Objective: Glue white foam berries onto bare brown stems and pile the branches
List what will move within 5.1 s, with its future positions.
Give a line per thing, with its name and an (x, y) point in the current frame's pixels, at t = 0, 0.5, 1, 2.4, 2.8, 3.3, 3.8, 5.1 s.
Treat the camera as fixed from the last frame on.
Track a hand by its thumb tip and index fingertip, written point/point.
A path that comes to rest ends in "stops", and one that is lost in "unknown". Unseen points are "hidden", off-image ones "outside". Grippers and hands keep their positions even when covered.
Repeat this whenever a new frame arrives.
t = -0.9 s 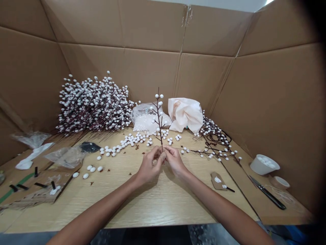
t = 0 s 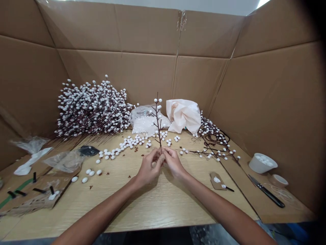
brown stem with white berries: (158, 125) (155, 123) (158, 123) (166, 127) (162, 128) (152, 128) (157, 128) (159, 128)
short black glue stick: (229, 189) (229, 189) (229, 189) (236, 180) (223, 159) (165, 138) (165, 143) (184, 131)
left hand: (165, 156)/(165, 158) (165, 156)/(163, 160) (167, 158)/(165, 159) (170, 161)/(168, 161) (168, 160)/(166, 160) (160, 159)/(158, 160) (162, 160)/(159, 161) (163, 162)/(161, 162)
right hand: (160, 148)/(160, 155) (160, 147)/(160, 156) (175, 136)/(174, 142) (237, 180)/(240, 182) (222, 162)/(220, 158) (169, 140)/(165, 139) (171, 146)/(166, 144) (188, 134)/(186, 131)

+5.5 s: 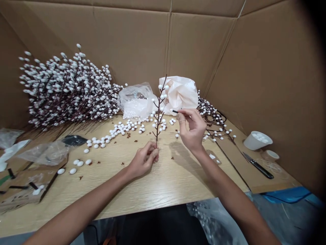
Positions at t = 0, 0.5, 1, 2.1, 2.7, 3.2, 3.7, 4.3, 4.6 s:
brown stem with white berries: (159, 112) (161, 113) (161, 113) (163, 112) (169, 113) stops
short black glue stick: (176, 112) (172, 113) (171, 115) (189, 104) (191, 102) (189, 103) (188, 104) (188, 103) (191, 103)
right hand: (180, 115)/(177, 113) (177, 118)/(173, 115) (178, 118)/(173, 116) (194, 110)/(193, 105) (195, 110)/(194, 104) (195, 110)/(193, 105) (192, 111)/(191, 106) (194, 110)/(192, 105) (197, 109)/(196, 104)

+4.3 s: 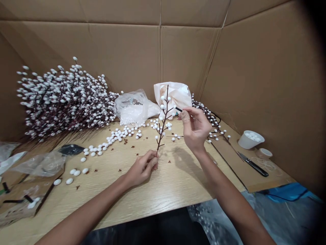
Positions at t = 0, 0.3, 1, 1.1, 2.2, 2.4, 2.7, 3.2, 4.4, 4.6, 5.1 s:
brown stem with white berries: (165, 119) (165, 120) (170, 122) stops
short black glue stick: (179, 109) (181, 109) (198, 89) (199, 87) (196, 89) (197, 87) (197, 87) (198, 87) (210, 102) (207, 132) (219, 160)
right hand: (184, 115)/(183, 111) (187, 114)/(185, 110) (205, 92)/(203, 91) (207, 88)/(205, 89) (205, 88)/(202, 89) (206, 87)/(202, 89) (207, 86)/(203, 88) (208, 84)/(206, 87) (216, 105)/(214, 102) (215, 133)/(213, 128) (226, 161)/(221, 160)

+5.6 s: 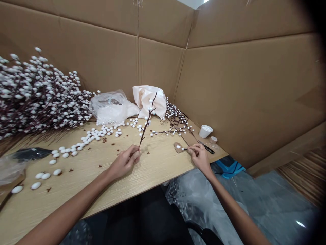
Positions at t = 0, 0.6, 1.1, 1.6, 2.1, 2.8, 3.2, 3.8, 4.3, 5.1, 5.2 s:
brown stem with white berries: (147, 120) (131, 117) (117, 115) (98, 70) (98, 31) outside (98, 2) (89, 7) (80, 17) (84, 5) (84, 5)
left hand: (138, 154)/(139, 155) (134, 149)/(135, 150) (128, 146)/(130, 148) (101, 133)/(104, 133) (100, 140)/(99, 138) (115, 78)/(117, 68) (118, 81)/(116, 71) (118, 81)/(117, 72) (119, 83)/(116, 75) (120, 79)/(118, 72) (121, 78)/(118, 72)
right hand: (189, 149)/(187, 148) (164, 143)/(160, 140) (121, 136)/(120, 140) (108, 109)/(110, 112) (107, 87)/(109, 92) (138, 70)/(135, 74) (132, 77)/(126, 78) (130, 79)/(124, 81) (128, 84)/(124, 89) (128, 81)/(120, 78) (129, 81)/(120, 79)

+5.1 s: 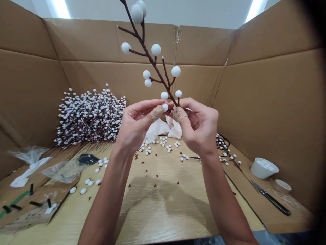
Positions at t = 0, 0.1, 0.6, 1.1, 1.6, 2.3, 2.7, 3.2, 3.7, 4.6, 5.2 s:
brown stem with white berries: (148, 54) (148, 54) (148, 55) (148, 53) (180, 51) (174, 76) (195, 77) (193, 81) (192, 83) (183, 81) (184, 79)
white foam berry: (165, 108) (166, 107) (168, 107) (168, 107) (172, 98) (166, 97) (196, 110) (198, 114) (201, 120) hidden hidden
left hand: (167, 110)/(165, 102) (167, 109)/(165, 102) (170, 110)/(167, 103) (169, 110)/(166, 103) (164, 121)/(165, 108) (177, 127)/(176, 132) (190, 140)/(191, 142) (194, 141)/(194, 146) (156, 142)/(156, 142) (146, 149)/(146, 147) (153, 146)/(150, 145)
right hand: (174, 110)/(166, 108) (174, 110)/(166, 108) (175, 109)/(166, 108) (174, 108)/(165, 108) (176, 103)/(173, 105) (179, 106)/(174, 104) (195, 94)/(185, 94) (193, 95)/(189, 98) (186, 99)/(183, 102) (182, 103)/(176, 106) (184, 102)/(178, 105)

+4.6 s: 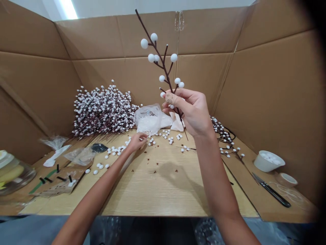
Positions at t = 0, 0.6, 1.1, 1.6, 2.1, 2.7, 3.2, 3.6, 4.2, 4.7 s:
brown stem with white berries: (166, 73) (167, 71) (165, 68) (161, 64) (157, 71) (159, 72) (159, 73) (161, 73) (162, 70) (162, 70)
white foam berry: hidden hidden (150, 98) (150, 91) (152, 92) (155, 93) stops
left hand: (148, 140)/(148, 138) (154, 137)/(152, 137) (148, 98)/(148, 94) (147, 92)/(145, 81) (150, 93)/(147, 84) (155, 96)/(148, 86) (155, 97)/(146, 87) (158, 97)/(149, 89) stops
right hand: (166, 94)/(164, 97) (167, 93)/(165, 97) (166, 92)/(165, 92) (161, 95)/(160, 92) (158, 98)/(159, 97) (162, 96)/(160, 95) stops

